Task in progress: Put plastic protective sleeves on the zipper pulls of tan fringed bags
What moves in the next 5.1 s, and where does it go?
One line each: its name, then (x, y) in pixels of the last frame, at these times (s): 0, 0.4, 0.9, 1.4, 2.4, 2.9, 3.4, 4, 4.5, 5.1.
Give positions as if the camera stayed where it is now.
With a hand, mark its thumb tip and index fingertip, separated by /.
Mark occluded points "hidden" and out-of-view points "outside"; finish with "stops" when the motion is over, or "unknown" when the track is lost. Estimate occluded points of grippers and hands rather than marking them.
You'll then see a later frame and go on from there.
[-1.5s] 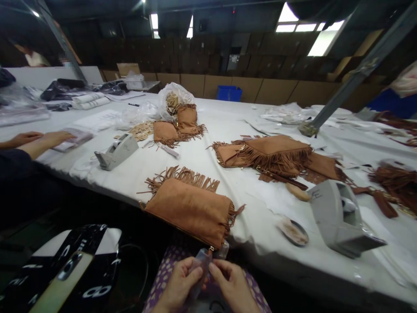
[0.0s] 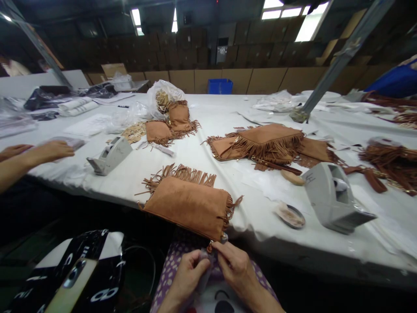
clear plastic sleeve: (205, 270) (204, 268) (201, 278) (205, 278) (207, 263) (207, 265) (210, 264) (206, 264) (204, 260) (203, 259)
left hand: (209, 260)/(210, 265) (210, 263)/(209, 262) (211, 270)/(207, 266) (214, 268)/(210, 261) (213, 244)/(211, 246) (212, 241)/(211, 244) (216, 244)/(216, 247) (214, 240)/(211, 246) (213, 245)/(216, 246) (210, 243)/(211, 247)
right hand: (219, 251)/(211, 245) (219, 248)/(209, 245) (218, 249)/(209, 245) (219, 249)/(208, 247) (227, 240)/(223, 237) (211, 241)/(210, 249) (223, 243)/(219, 240) (212, 241)/(217, 253) (210, 241)/(213, 252) (211, 243)/(212, 255)

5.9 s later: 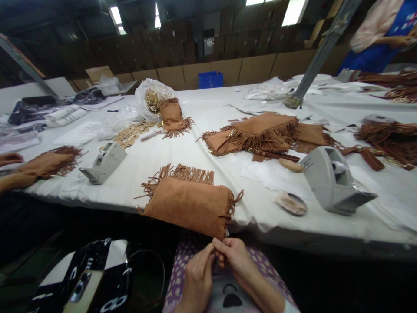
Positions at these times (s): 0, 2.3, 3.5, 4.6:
left hand: (211, 258)/(214, 245) (216, 246)/(217, 259) (214, 246)/(220, 251) (214, 246)/(220, 253)
right hand: (213, 238)/(218, 254) (368, 233)/(367, 242) (216, 243)/(225, 256) (212, 240)/(219, 251)

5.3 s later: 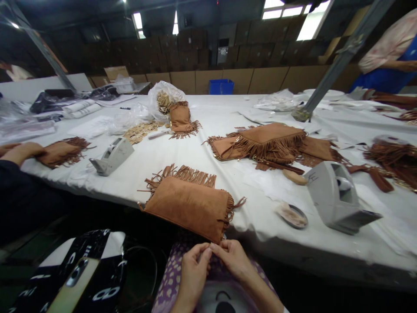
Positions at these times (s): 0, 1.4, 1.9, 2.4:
clear plastic sleeve: (209, 253) hidden hidden (210, 266)

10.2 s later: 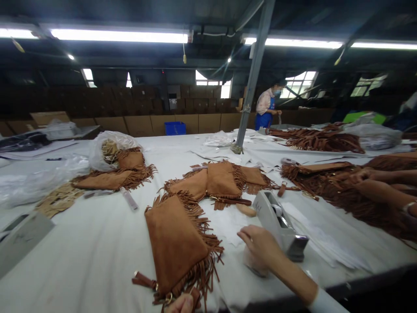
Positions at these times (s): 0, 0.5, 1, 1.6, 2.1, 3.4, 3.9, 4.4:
clear plastic sleeve: hidden (222, 222) (229, 220) (192, 267) (193, 274) (214, 264) (214, 261) (212, 259)
right hand: (240, 233)/(244, 241) (228, 222)/(235, 229) (228, 222)/(230, 226) (197, 239)/(200, 261) (194, 308)/(206, 312) (207, 266)/(207, 274) (209, 256)/(207, 266) (205, 260)/(201, 272)

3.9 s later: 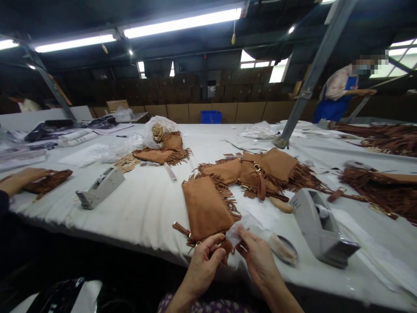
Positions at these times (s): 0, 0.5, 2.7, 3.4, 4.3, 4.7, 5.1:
clear plastic sleeve: (242, 231) (241, 229) (218, 266) (166, 282) (178, 286) (176, 297) (178, 297)
left hand: (226, 246)/(225, 236) (226, 245)/(228, 238) (202, 254)/(210, 256) (173, 284)/(169, 296) (182, 287)/(179, 303) (182, 301)/(178, 304) (186, 296)/(185, 308)
right hand: (239, 225)/(235, 233) (235, 227)/(229, 236) (204, 257)/(201, 252) (195, 254)/(186, 242) (194, 259)/(188, 258) (191, 259)/(189, 269) (194, 257)/(188, 257)

